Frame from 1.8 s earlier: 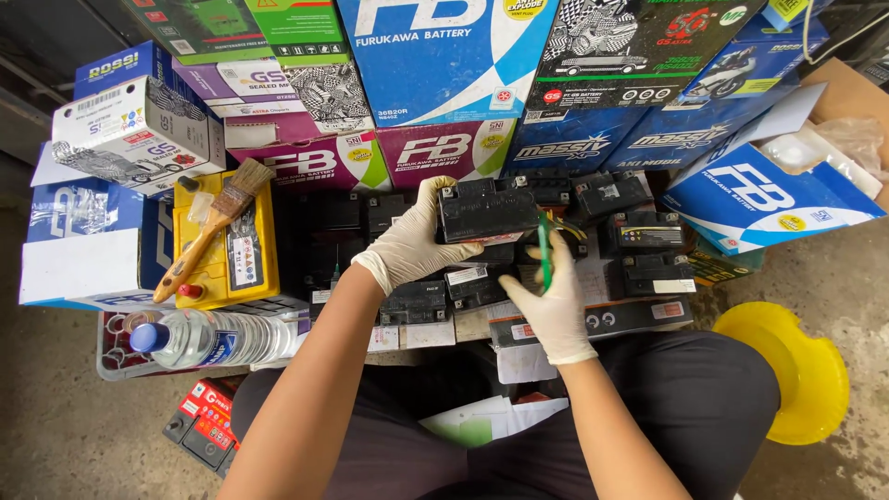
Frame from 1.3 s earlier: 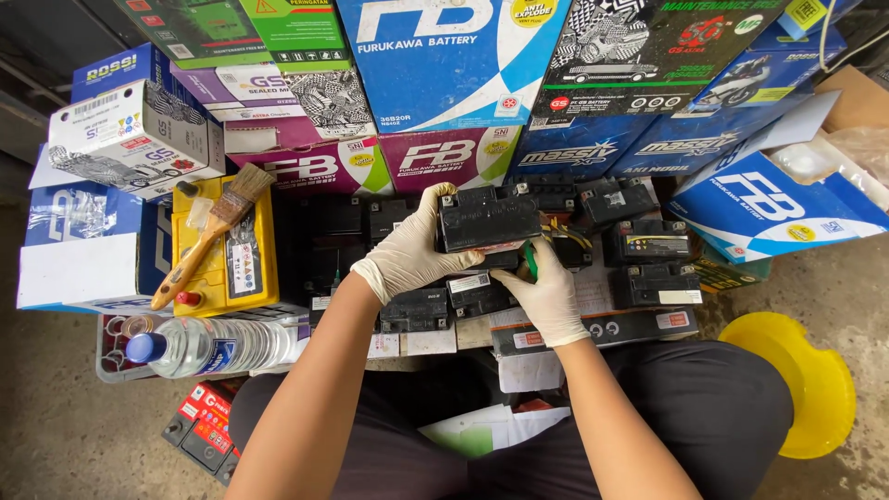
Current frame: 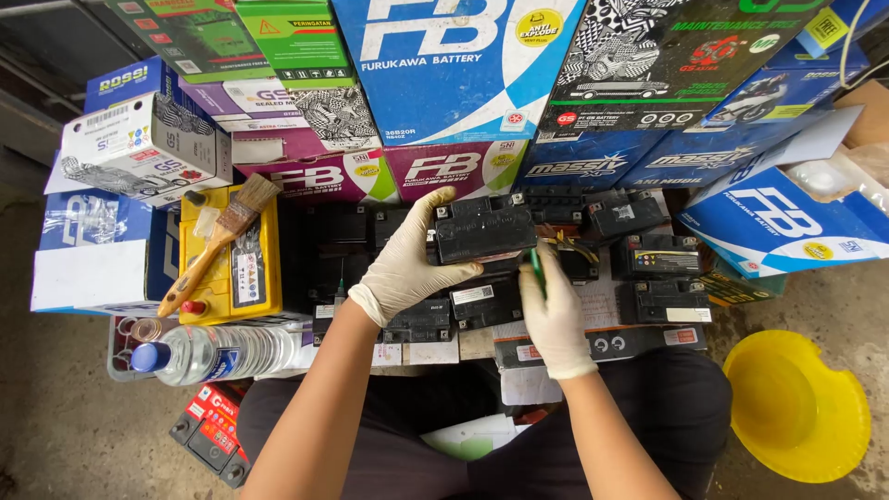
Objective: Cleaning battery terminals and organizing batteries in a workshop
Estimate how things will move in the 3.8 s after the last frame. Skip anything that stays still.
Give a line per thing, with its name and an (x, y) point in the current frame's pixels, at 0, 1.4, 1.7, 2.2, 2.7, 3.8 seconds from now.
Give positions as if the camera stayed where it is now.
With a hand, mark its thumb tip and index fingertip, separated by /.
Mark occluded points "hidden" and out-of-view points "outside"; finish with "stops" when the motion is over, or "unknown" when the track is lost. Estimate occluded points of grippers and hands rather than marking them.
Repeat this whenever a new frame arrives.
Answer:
green toothbrush: (538, 274) (514, 229) (500, 234) (506, 212) (462, 225) (514, 228)
left hand: (478, 271)/(453, 186) (477, 265)/(455, 196) (477, 266)/(455, 196) (475, 267)/(437, 166) (472, 273)/(437, 169) (484, 261)/(425, 190)
right hand: (527, 272)/(529, 240) (517, 265)/(514, 220) (512, 268)/(500, 228) (514, 241)/(506, 203) (474, 262)/(461, 215) (528, 266)/(516, 228)

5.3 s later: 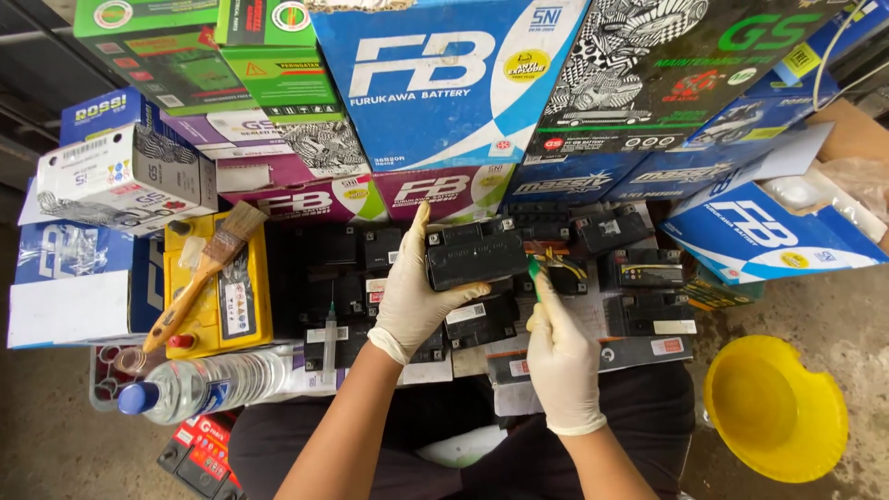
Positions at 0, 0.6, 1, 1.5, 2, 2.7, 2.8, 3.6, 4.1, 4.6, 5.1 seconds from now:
green toothbrush: (539, 282) (457, 289) (446, 275) (449, 271) (519, 263) (489, 283) (532, 270) (528, 269) (480, 287) (500, 277) (524, 263)
left hand: (487, 287)/(424, 204) (486, 285)/(426, 204) (479, 290)/(426, 200) (468, 285)/(420, 206) (485, 290)/(429, 208) (481, 283)/(432, 213) (484, 288)/(432, 212) (473, 299)/(432, 246) (465, 300)/(437, 248) (467, 306)/(439, 244) (462, 311)/(438, 245)
right hand: (549, 321)/(542, 279) (467, 327)/(460, 290) (462, 307)/(443, 268) (466, 305)/(447, 261) (528, 296)/(521, 259) (502, 318)/(491, 276) (540, 305)/(537, 266) (542, 307)/(531, 266) (491, 321)/(483, 284) (516, 313)/(502, 275) (537, 298)/(525, 262)

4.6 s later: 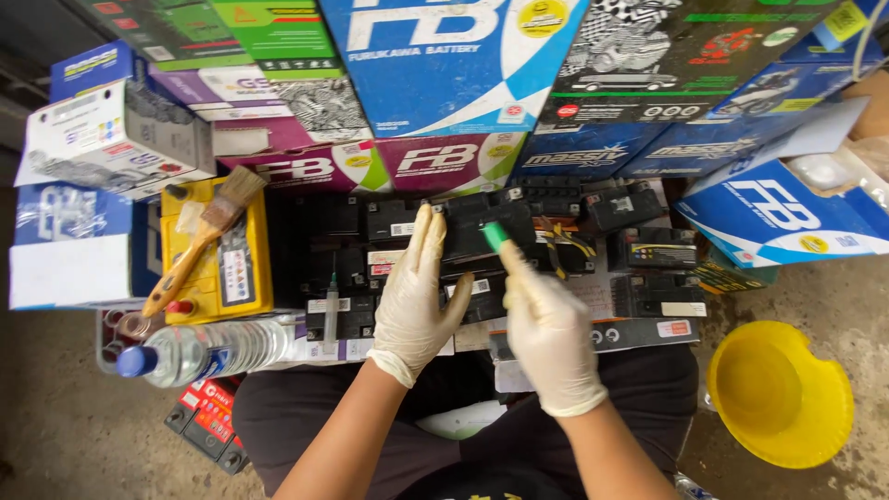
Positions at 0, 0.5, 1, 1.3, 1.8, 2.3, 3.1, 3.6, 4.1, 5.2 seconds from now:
green toothbrush: (504, 250) (527, 237) (612, 272) (571, 262) (463, 230) (520, 213) (582, 202) (548, 210) (545, 231) (546, 245)
left hand: (468, 278)/(442, 214) (464, 284)/(440, 215) (425, 283)/(389, 220) (444, 287)/(404, 225) (476, 270)/(403, 167) (479, 267)/(410, 164) (489, 267)/(423, 200) (519, 266)/(424, 178) (513, 289)/(434, 165) (509, 287)/(445, 165)
right hand: (519, 287)/(506, 247) (541, 272)/(530, 235) (610, 284)/(615, 258) (576, 283)/(586, 244) (478, 258)/(462, 226) (538, 242)/(526, 215) (556, 208)/(573, 164) (532, 216)/(550, 174) (522, 242)/(555, 195) (560, 265)/(543, 248)

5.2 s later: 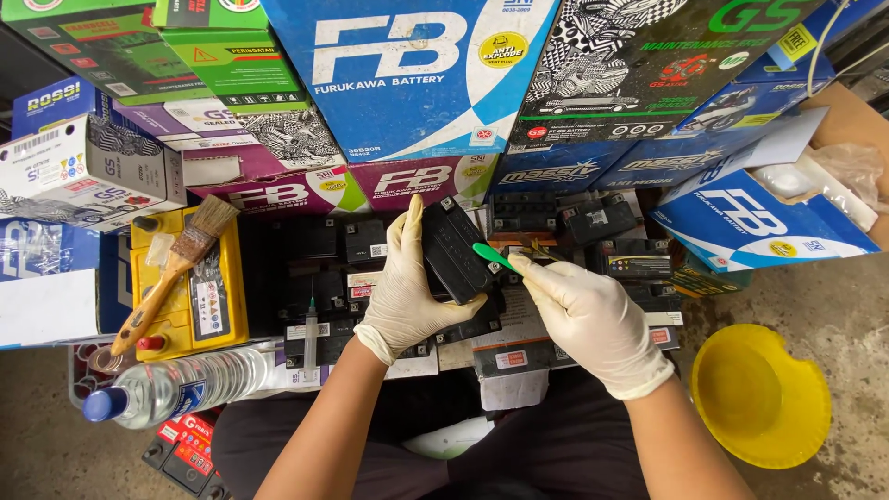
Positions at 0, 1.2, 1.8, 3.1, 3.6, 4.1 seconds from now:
green toothbrush: (515, 268) (587, 343) stops
left hand: (484, 308)/(414, 190) (473, 325)/(417, 209) (444, 292)/(482, 224) (460, 296)/(448, 216) (454, 302)/(446, 221) (444, 294)/(427, 208)
right hand: (532, 286)/(515, 269) (516, 316)/(518, 304) (515, 316)/(505, 291) (505, 315)/(517, 297) (509, 307)/(510, 301) (510, 316)/(504, 288)

